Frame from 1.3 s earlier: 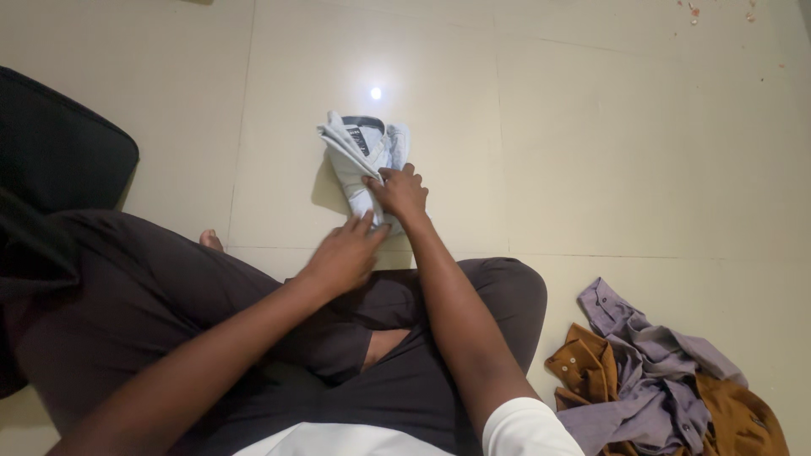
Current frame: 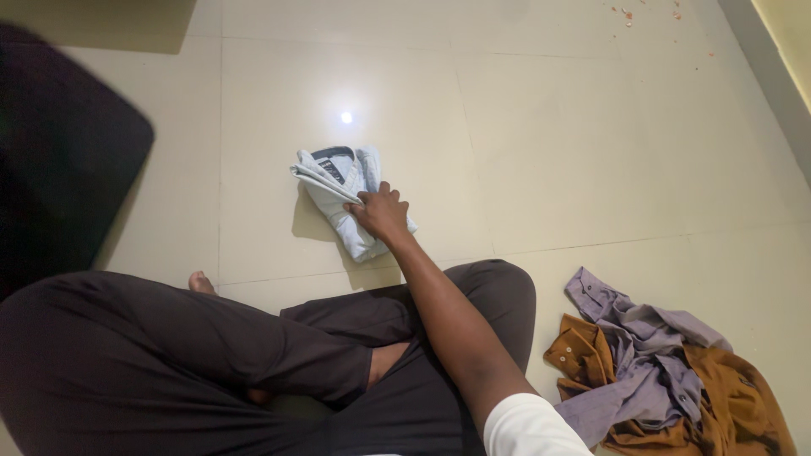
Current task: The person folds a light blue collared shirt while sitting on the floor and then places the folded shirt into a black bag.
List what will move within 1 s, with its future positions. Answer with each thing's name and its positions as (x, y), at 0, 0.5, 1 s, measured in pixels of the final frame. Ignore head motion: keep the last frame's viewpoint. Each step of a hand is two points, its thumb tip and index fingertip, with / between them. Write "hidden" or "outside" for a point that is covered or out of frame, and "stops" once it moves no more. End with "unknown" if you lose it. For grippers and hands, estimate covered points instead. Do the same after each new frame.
folded light blue shirt: (351, 200) (350, 201) (401, 195)
black duffel bag: (63, 158) (128, 114) (203, 139)
right hand: (345, 207)/(358, 199) (350, 202)/(366, 196) (394, 198)/(409, 198)

